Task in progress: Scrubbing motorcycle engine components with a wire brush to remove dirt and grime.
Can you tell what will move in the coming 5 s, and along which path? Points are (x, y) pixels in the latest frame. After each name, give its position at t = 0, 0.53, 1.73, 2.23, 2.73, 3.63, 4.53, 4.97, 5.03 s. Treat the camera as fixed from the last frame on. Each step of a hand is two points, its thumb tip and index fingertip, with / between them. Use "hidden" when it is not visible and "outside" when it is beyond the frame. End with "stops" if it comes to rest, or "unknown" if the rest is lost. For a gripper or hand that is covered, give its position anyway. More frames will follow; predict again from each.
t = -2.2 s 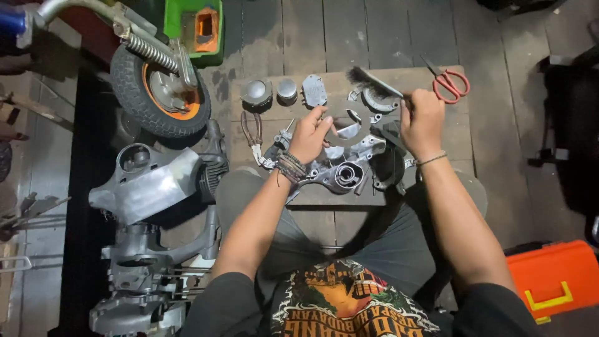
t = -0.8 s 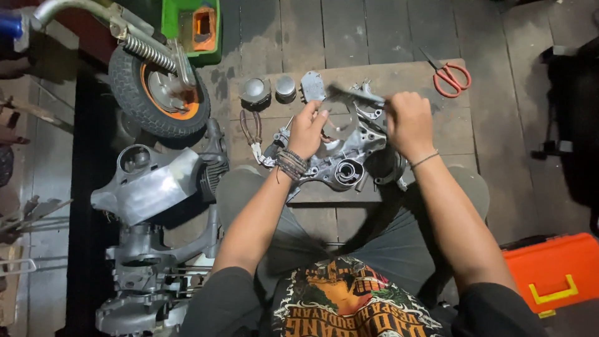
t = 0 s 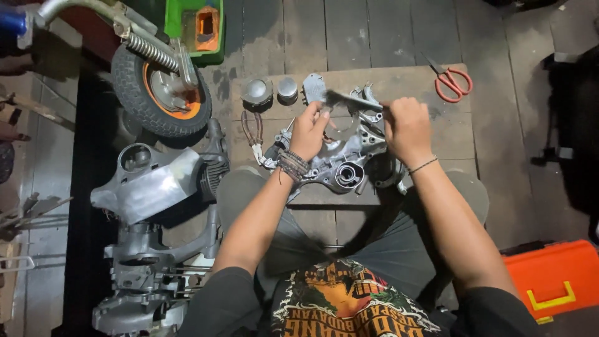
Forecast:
wire brush: (365, 103) (383, 84) (379, 86) (393, 79) (379, 93) (363, 109) (382, 89) (391, 84) (377, 95)
left hand: (324, 113)/(324, 107) (321, 114)/(326, 108) (321, 115)/(325, 112) (315, 112)/(320, 111) (314, 114)/(318, 114) (324, 119)/(326, 118) (319, 119)/(321, 119) (317, 113)/(319, 112) (317, 110)/(317, 109)
right hand: (387, 111)/(387, 107) (397, 102)/(398, 96) (394, 104)/(396, 100) (406, 99)/(408, 101) (392, 107)/(395, 111) (381, 122)/(381, 117) (397, 106)/(399, 105) (401, 107)/(401, 104) (394, 111)/(393, 110)

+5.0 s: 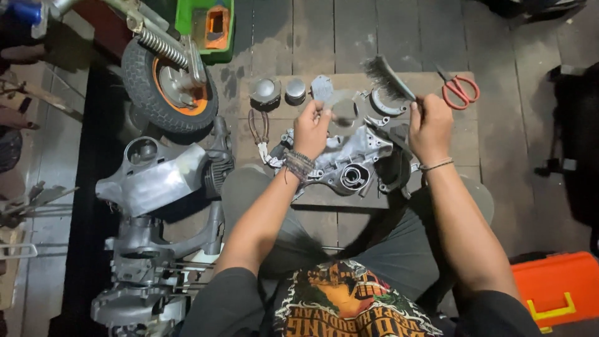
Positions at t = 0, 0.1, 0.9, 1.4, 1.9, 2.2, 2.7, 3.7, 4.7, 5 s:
wire brush: (402, 85) (387, 95) (478, 88) (487, 105) (465, 106) (463, 105) (477, 98) (409, 89) (375, 93) (384, 78)
flat metal ring plate: (345, 112) (343, 111) (284, 76) (377, 86) (391, 107) (399, 118) (399, 117) (399, 117) hidden hidden
curved brake shoe: hidden hidden (435, 158) (435, 158) (435, 158) (435, 158) (444, 153) (329, 101) (325, 108) (311, 102)
left hand: (327, 111)/(328, 110) (326, 108)/(326, 107) (305, 93)/(296, 81) (389, 106)/(393, 92) (405, 115)/(408, 110) (412, 133)/(416, 118) (443, 161)/(443, 158) (323, 108)/(329, 102) (319, 96)/(331, 102) (300, 94)/(316, 104)
right hand: (411, 108)/(411, 106) (404, 112)/(403, 111) (475, 98)/(485, 92) (487, 121)/(493, 110) (472, 123)/(477, 113) (471, 121)/(474, 108) (484, 120)/(488, 106) (416, 111)/(421, 101) (383, 107)/(384, 97) (394, 98)/(394, 90)

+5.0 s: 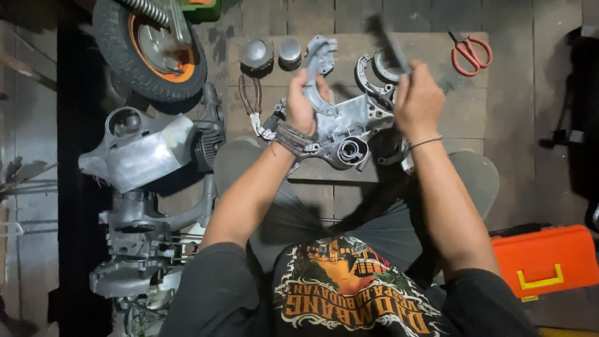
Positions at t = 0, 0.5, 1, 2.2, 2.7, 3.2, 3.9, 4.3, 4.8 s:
wire brush: (396, 51) (389, 59) (405, 53) (378, 76) (395, 61) (384, 78) (396, 70) (384, 79) (386, 78)
curved brake shoe: (312, 78) (342, 77) (352, 85) (347, 91) (351, 94) (350, 92) (355, 94) (350, 94) (350, 95)
left hand: (300, 68)/(317, 80) (349, 87)/(340, 77) (347, 99)/(346, 85) (340, 94)/(340, 98) (344, 105)/(345, 99) (341, 103)/(342, 98) (348, 108)/(348, 97) (342, 105)/(342, 101) (343, 106)/(343, 99)
right hand: (406, 76)/(407, 66) (397, 81)/(396, 69) (413, 77)/(407, 69) (390, 91)/(387, 88) (405, 78)/(405, 88) (392, 94)/(394, 106) (404, 85)/(405, 96) (397, 91)/(396, 101) (392, 93)/(396, 106)

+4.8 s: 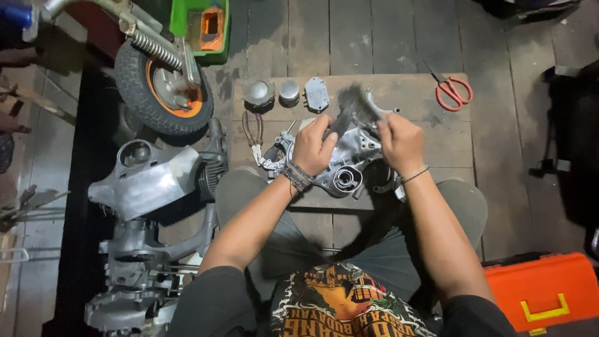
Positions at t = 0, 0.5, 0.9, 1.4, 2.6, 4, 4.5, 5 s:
wire brush: (373, 109) (386, 92) (387, 91) (362, 121) (375, 96) (408, 88) (394, 89) (392, 90)
curved brake shoe: (341, 124) (342, 130) (342, 128) (336, 127) (342, 126) (272, 119) (274, 127) hidden
left hand: (335, 133)/(335, 128) (337, 138)/(339, 131) (339, 136)/(339, 131) (333, 133)/(333, 123) (334, 135)/(337, 129) (276, 128)/(272, 123) (278, 139)/(273, 134) (277, 127)/(276, 133)
right hand: (379, 122)/(384, 133) (395, 109)/(393, 120) (394, 108)/(395, 122) (371, 128)/(373, 131) (386, 113)/(388, 116) (408, 100)/(414, 89) (397, 104)/(407, 92) (390, 108)/(396, 102)

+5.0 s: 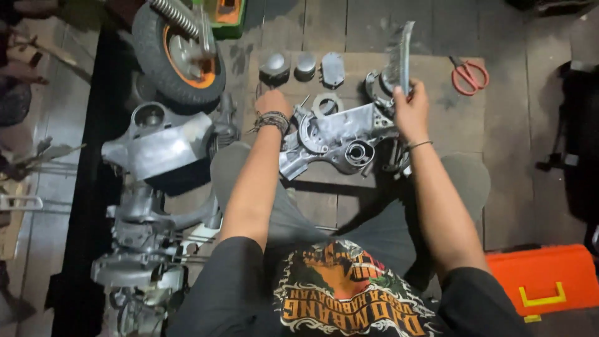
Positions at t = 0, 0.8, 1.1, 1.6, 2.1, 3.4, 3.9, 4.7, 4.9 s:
wire brush: (403, 67) (386, 56) (391, 55) (380, 56) (379, 79) (371, 80) (404, 64) (402, 56) (374, 79)
oval metal cover plate: (332, 69) (332, 69) (335, 57) (357, 52) (343, 97) (341, 84) (343, 79) (343, 87) (346, 93)
left hand: (280, 100)/(279, 106) (329, 75)/(332, 52) (336, 71)/(332, 40) (370, 79)/(354, 1) (354, 119)/(333, 59) (353, 108)/(325, 45) (354, 109)/(321, 40) (353, 113)/(326, 44) (353, 117)/(332, 48)
right hand: (399, 87)/(406, 82) (385, 80)/(394, 64) (392, 81)/(399, 66) (396, 89)/(394, 64) (392, 107)/(391, 92) (386, 90)/(381, 80) (421, 67)/(423, 71) (416, 59)/(422, 77) (387, 74)/(399, 89)

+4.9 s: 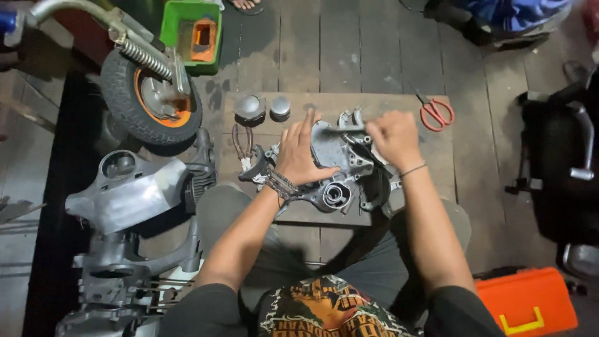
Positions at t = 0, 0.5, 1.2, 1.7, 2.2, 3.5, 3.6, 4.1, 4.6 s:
wire brush: (354, 129) (382, 110) (377, 113) (359, 130) (380, 98) (369, 101) (330, 126) (338, 119) (365, 101)
oval metal cover plate: (328, 146) (327, 145) (326, 144) (321, 135) (331, 137) (314, 137) (307, 142) (307, 131) (307, 128)
left hand: (337, 166)/(311, 108) (340, 168)/(309, 107) (340, 167)/(306, 108) (340, 154)/(299, 103) (344, 157)/(317, 112) (295, 127)/(297, 117) (288, 127)/(291, 118) (287, 121)/(292, 113) (287, 119)/(291, 110)
right hand: (365, 125)/(378, 137) (395, 109)/(405, 125) (390, 112)/(400, 122) (376, 123)/(380, 135) (361, 125)/(360, 130) (370, 124)/(366, 134) (344, 139)/(343, 132) (353, 128)/(360, 134) (377, 118)/(384, 122)

